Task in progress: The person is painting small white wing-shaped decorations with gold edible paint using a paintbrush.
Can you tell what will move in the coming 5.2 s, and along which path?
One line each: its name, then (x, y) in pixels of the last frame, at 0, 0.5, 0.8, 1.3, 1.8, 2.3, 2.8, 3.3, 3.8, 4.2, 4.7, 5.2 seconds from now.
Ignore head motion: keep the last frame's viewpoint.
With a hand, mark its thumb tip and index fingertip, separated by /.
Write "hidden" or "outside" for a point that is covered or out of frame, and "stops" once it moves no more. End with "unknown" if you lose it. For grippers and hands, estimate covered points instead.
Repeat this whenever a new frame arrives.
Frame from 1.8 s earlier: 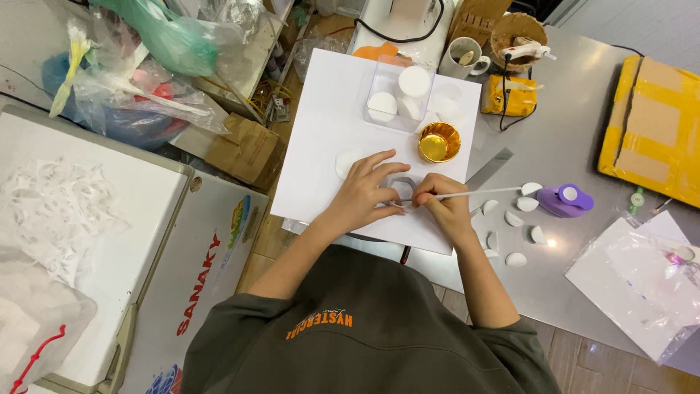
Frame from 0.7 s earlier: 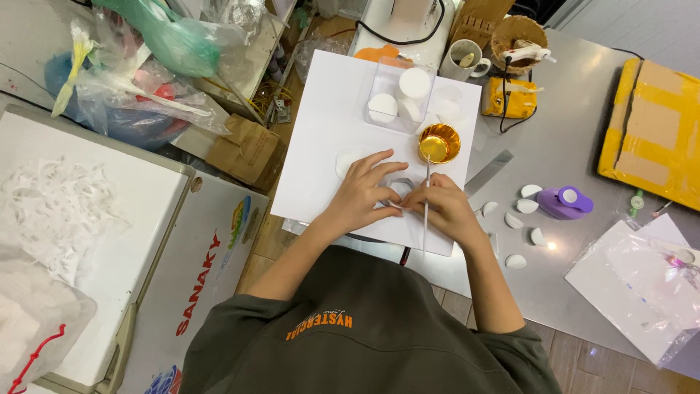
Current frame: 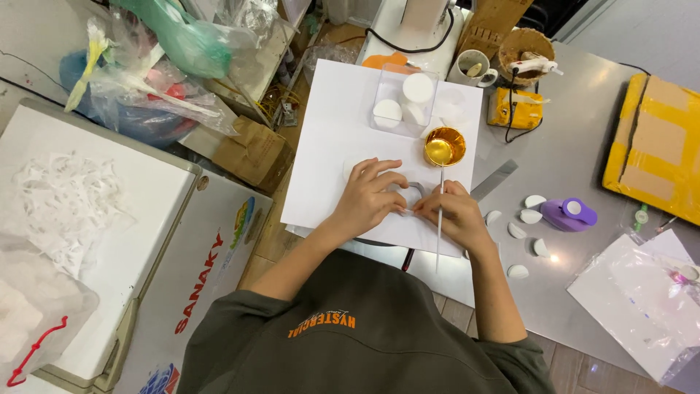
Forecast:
thin white paintbrush: (440, 217) (442, 212) (437, 208) (452, 203) (435, 208) (458, 215) (440, 214) (454, 223) (431, 234) (424, 230) stops
white wafer paper disc: hidden hidden hidden hidden hidden (357, 157) (414, 191) (425, 210) (402, 212) stops
left hand: (403, 210)/(397, 207) (368, 180)/(362, 143) (383, 183)/(382, 167) (401, 204)/(402, 200) (378, 182)/(379, 169) (371, 173)/(366, 150) (402, 189)/(400, 178) (394, 205)/(392, 198) (392, 211)/(382, 210) (394, 209)/(382, 213) (394, 208)/(381, 211) (398, 206)/(394, 203)
right hand: (420, 214)/(426, 214) (417, 211)/(422, 204) (418, 206)/(420, 199) (430, 201)/(432, 183) (416, 210)/(418, 201) (434, 199)/(436, 192) (421, 197)/(424, 185) (435, 212)/(435, 198) (416, 209)/(413, 221) (411, 204)/(415, 214) (410, 203)/(415, 211) (406, 215)/(412, 201)

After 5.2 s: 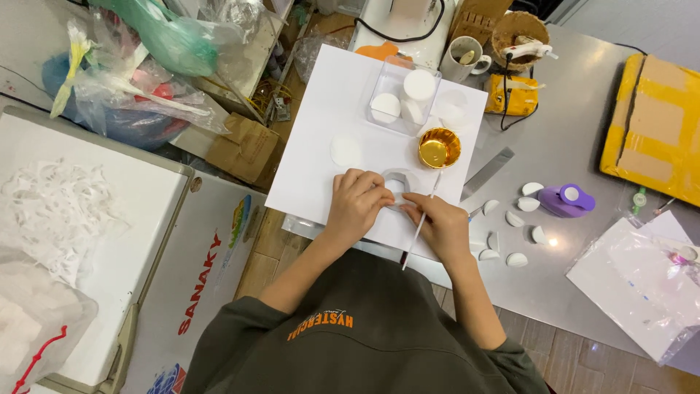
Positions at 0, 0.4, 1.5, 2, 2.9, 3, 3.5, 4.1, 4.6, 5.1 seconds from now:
thin white paintbrush: (421, 221) (427, 204) (453, 200) (453, 196) (427, 206) (428, 209) (428, 208) (438, 207) (480, 206) (439, 218)
white wafer paper disc: hidden hidden hidden hidden hidden hidden (342, 140) (375, 171) (449, 183) (404, 199)
left hand: (393, 201)/(388, 199) (397, 203)/(392, 197) (393, 206)/(386, 201) (393, 205)/(387, 199) (394, 208)/(389, 204) (393, 208)/(389, 203) (357, 156)/(349, 125) (373, 158)/(379, 140) (401, 214)/(392, 204) (388, 208)/(382, 201)
right hand: (402, 210)/(407, 196) (409, 203)/(410, 192) (403, 197)/(408, 197) (405, 193)/(410, 195) (411, 205)/(424, 207) (411, 206)/(425, 207) (411, 207)/(420, 206) (420, 187)/(432, 186) (461, 187)/(471, 185) (420, 203)/(420, 197)

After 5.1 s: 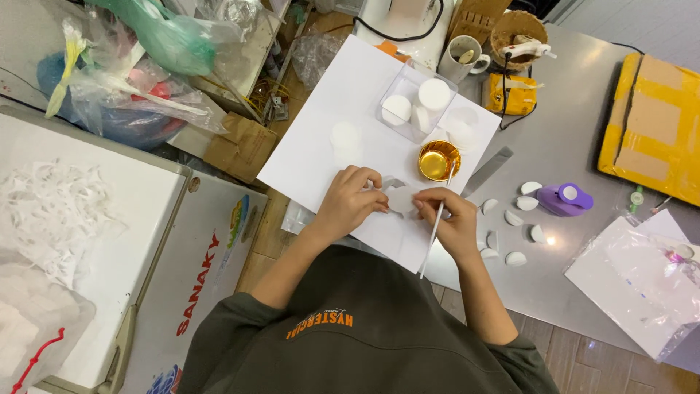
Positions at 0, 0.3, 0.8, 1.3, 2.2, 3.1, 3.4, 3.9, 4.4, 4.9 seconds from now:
thin white paintbrush: (437, 219) (424, 209) (430, 211) (430, 218) (419, 211) (414, 219) (409, 216) (414, 219) (501, 205) (499, 177)
right hand: (418, 203)/(418, 197) (411, 198)/(410, 193) (409, 207)/(413, 202) (407, 210)/(411, 209) (401, 205)/(407, 201) (399, 215)/(401, 201) (394, 210)/(397, 199) (396, 214)/(401, 203) (465, 184)/(445, 166) (438, 171)/(446, 171)

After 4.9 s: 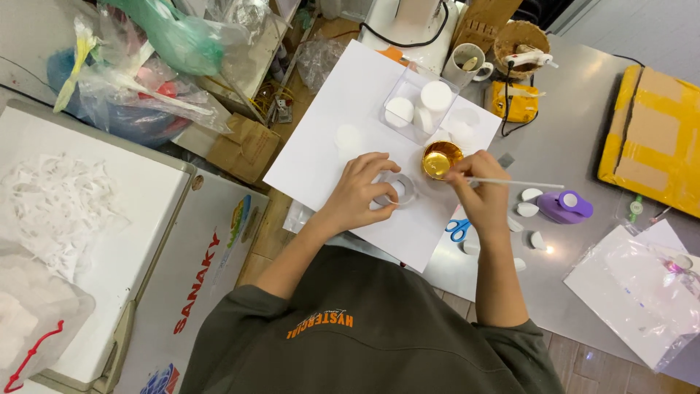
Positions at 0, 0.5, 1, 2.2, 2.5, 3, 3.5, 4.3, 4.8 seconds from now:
thin white paintbrush: (505, 182) (452, 198) (450, 199) (454, 235) (479, 160) (455, 201) (461, 201) (449, 203) (402, 224)
right hand: (445, 174)/(453, 174) (405, 204)/(414, 202) (403, 203)/(411, 199) (424, 211)/(416, 199) (445, 165)/(448, 155) (416, 201)/(414, 201) (423, 200)/(419, 202) (431, 191)/(439, 171) (389, 207)/(394, 198)

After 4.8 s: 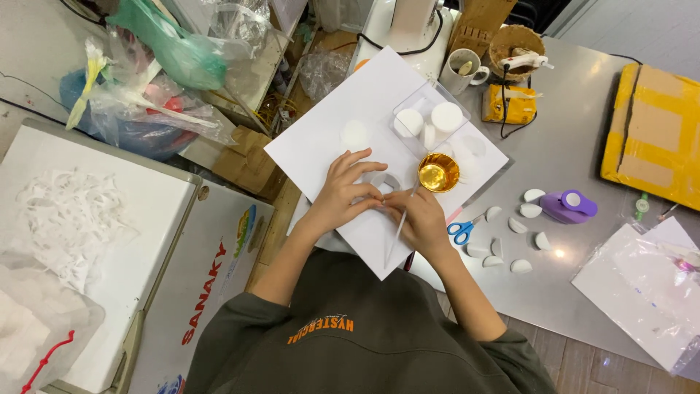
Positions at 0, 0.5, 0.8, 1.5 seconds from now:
thin white paintbrush: (399, 228) (404, 221) (410, 217) (448, 243)
left hand: (382, 208)/(376, 203) (380, 207)/(376, 203) (382, 208)/(380, 201) (353, 136)/(338, 114)
right hand: (386, 211)/(389, 202) (390, 208)/(395, 204) (400, 209)/(400, 203) (432, 218)/(426, 197)

